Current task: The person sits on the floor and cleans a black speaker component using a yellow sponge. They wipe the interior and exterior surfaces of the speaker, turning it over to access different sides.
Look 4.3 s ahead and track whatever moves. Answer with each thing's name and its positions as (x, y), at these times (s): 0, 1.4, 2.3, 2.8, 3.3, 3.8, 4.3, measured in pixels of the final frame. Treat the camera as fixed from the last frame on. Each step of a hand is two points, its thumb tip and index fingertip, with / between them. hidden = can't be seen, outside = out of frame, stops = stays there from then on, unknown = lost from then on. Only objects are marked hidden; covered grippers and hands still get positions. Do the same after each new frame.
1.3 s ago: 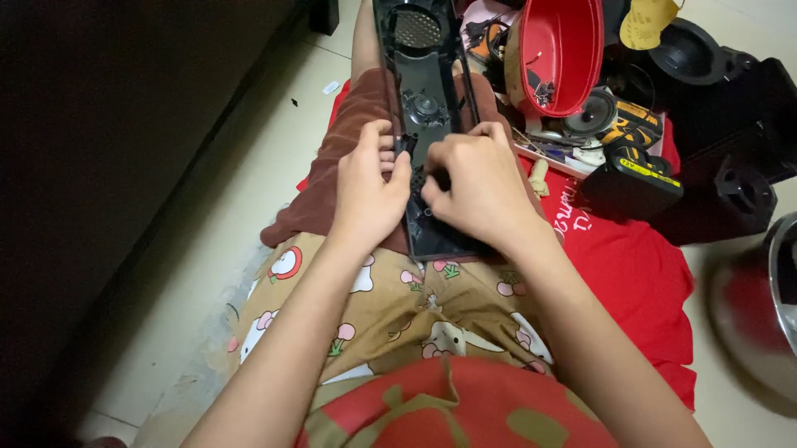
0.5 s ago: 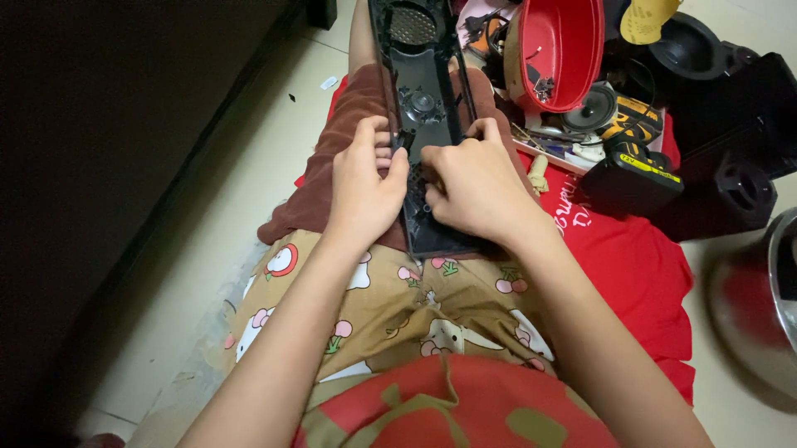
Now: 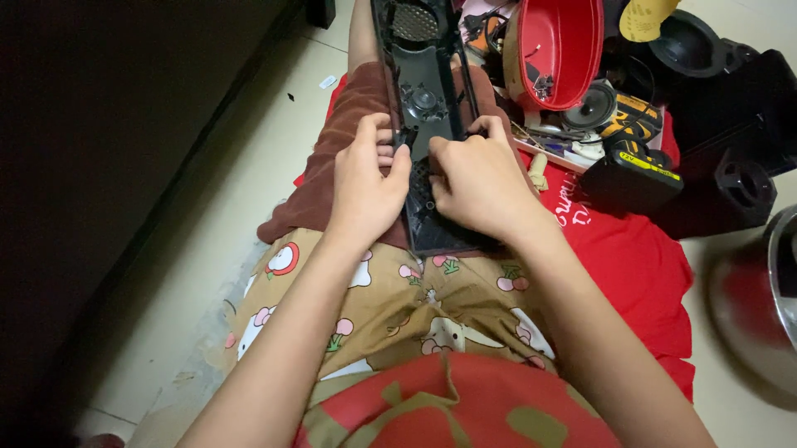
left hand: (405, 151)/(390, 121) (405, 153)/(391, 122) (407, 153)/(392, 122) (391, 138)/(390, 122) (398, 147)/(390, 126) stops
right hand: (439, 181)/(441, 173) (435, 179)/(434, 174) (425, 199)/(433, 200) (420, 190)/(426, 189) (423, 189)/(439, 196) (426, 186)/(444, 192) (435, 195)/(438, 188)

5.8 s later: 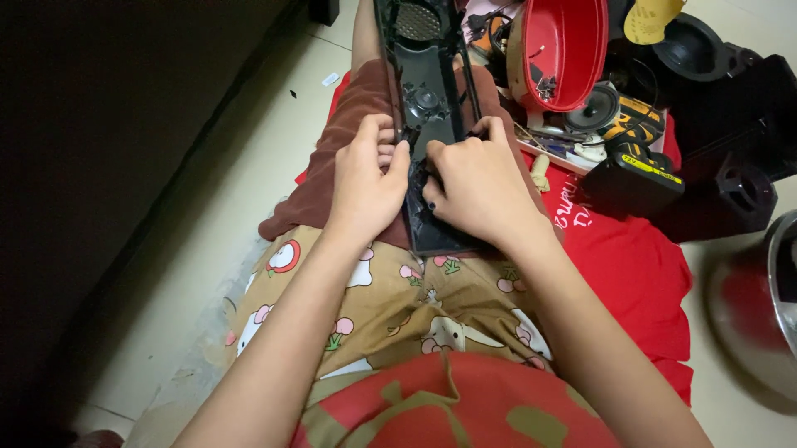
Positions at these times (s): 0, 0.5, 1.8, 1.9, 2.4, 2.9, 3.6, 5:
yellow sandpaper piece: hidden hidden hidden hidden hidden hidden (429, 152) (416, 179)
right hand: (433, 180)/(438, 172) (434, 181)/(439, 175) (433, 181)/(438, 173) (433, 181)/(438, 174) (436, 183)/(439, 174) (433, 178)/(433, 175) (435, 166)/(439, 165) (426, 184)/(426, 184)

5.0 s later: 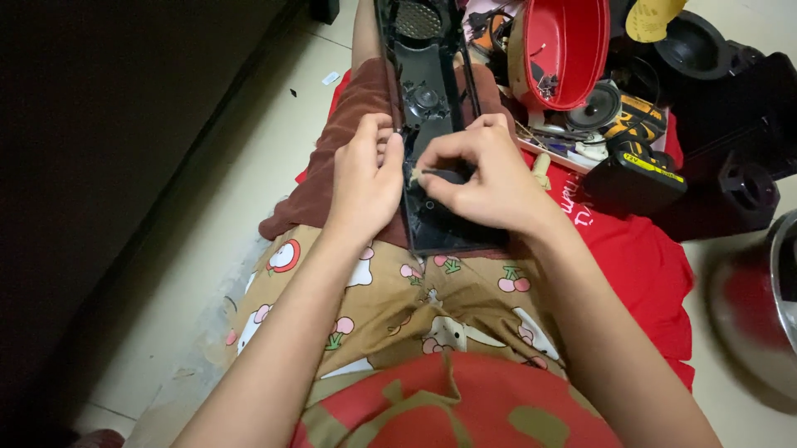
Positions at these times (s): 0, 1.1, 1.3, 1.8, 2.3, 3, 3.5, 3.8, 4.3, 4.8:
yellow sandpaper piece: (416, 177) (410, 174) (420, 148) (425, 146) (411, 174) (420, 153) (442, 148) (477, 139) (456, 155) (480, 132)
left hand: (397, 137)/(393, 123) (396, 142)/(391, 123) (398, 139)/(393, 121) (400, 140)/(395, 120) (400, 144)/(393, 125) (391, 156)/(423, 138) (411, 137)/(430, 136) (422, 165)/(430, 137) (416, 172)/(429, 141) (416, 170)/(425, 141)
right hand: (425, 182)/(426, 182) (424, 183)/(415, 180) (429, 164)/(424, 156) (433, 159)/(431, 156) (425, 185)/(425, 186) (426, 167)/(426, 169) (448, 156)/(447, 157) (481, 152)/(479, 150) (458, 166)/(455, 164) (483, 149)/(483, 144)

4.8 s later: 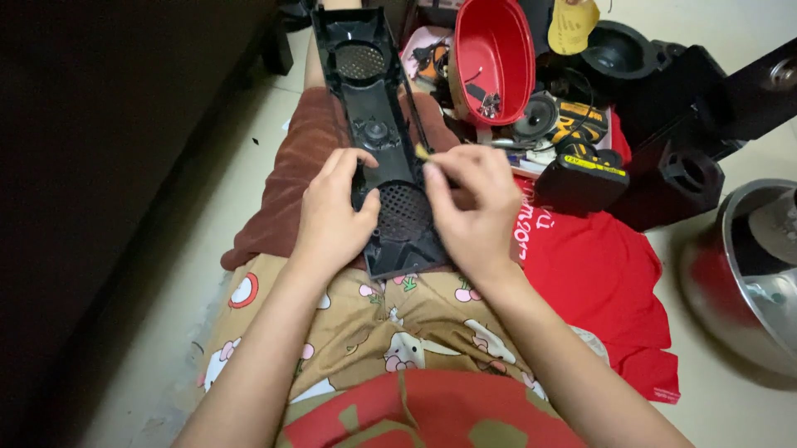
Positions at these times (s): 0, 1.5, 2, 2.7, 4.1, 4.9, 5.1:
yellow sandpaper piece: (422, 153) (426, 202) (446, 179) (380, 180) (374, 179) (368, 187) (372, 180)
left hand: (373, 194)/(378, 166) (371, 191)/(371, 170) (349, 151)/(332, 126) (341, 174)/(339, 148) (346, 175)/(336, 147) (336, 172)/(339, 149) (335, 174)/(338, 149)
right hand: (428, 168)/(427, 164) (436, 164)/(446, 198) (468, 143)/(469, 181) (390, 178)/(400, 181) (385, 175)/(387, 181) (384, 186)/(386, 193) (384, 182)/(387, 190)

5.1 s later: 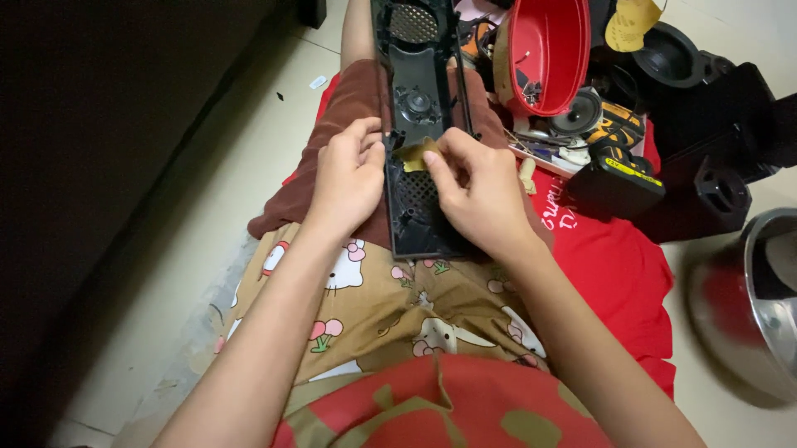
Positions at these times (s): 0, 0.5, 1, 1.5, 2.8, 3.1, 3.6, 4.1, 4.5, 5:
black plastic speaker panel: (418, 108) (418, 108) (423, 143) (423, 144) stops
yellow sandpaper piece: (417, 156) (413, 161) (428, 199) (426, 110) (425, 126) (426, 120) stops
left hand: (377, 144)/(381, 119) (380, 141)/(378, 123) (373, 89)/(378, 65) (387, 103)/(381, 61) (384, 110)/(378, 65) stops
right hand: (430, 159)/(432, 168) (430, 167)/(435, 176) (459, 202)/(465, 216) (435, 110)/(452, 124) (432, 115)/(444, 140) (436, 111)/(445, 138) (436, 111)/(441, 135) (439, 109)/(444, 134) (438, 110)/(444, 136) (439, 113)/(448, 139)

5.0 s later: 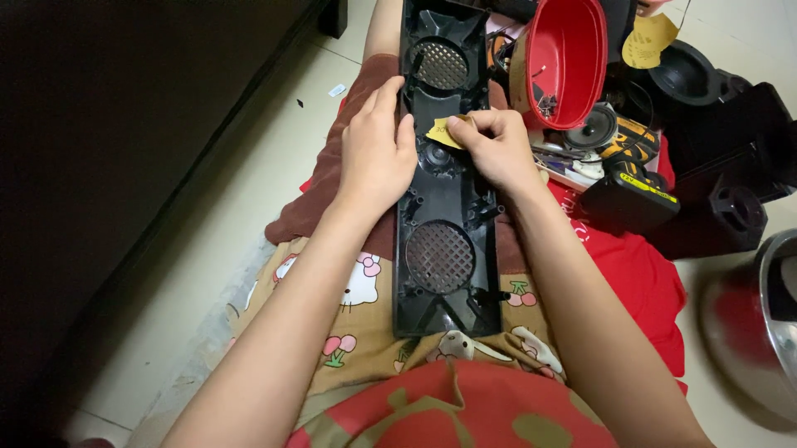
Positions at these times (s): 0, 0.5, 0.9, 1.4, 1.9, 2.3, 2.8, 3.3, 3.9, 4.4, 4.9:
yellow sandpaper piece: (445, 132) (443, 128) (444, 130) (442, 131) (445, 132) (440, 133) (440, 144) (437, 138) (443, 144) (460, 138) (452, 137)
left hand: (402, 122)/(400, 80) (403, 122)/(401, 81) (404, 123)/(400, 81) (404, 108)/(397, 74) (409, 47)/(450, 42) (416, 51)/(448, 54) (415, 52)/(445, 52) (414, 54)/(442, 54) (415, 56)/(445, 55) (439, 60)/(472, 68) (426, 51)/(443, 61)
right hand: (455, 124)/(463, 150) (454, 117)/(462, 149) (450, 121)/(463, 149) (446, 124)/(462, 152) (451, 125)/(457, 153) (444, 127)/(461, 158) (442, 141)/(463, 165) (441, 135)/(461, 164) (443, 140)/(466, 167) (461, 135)/(477, 165) (448, 135)/(474, 163)

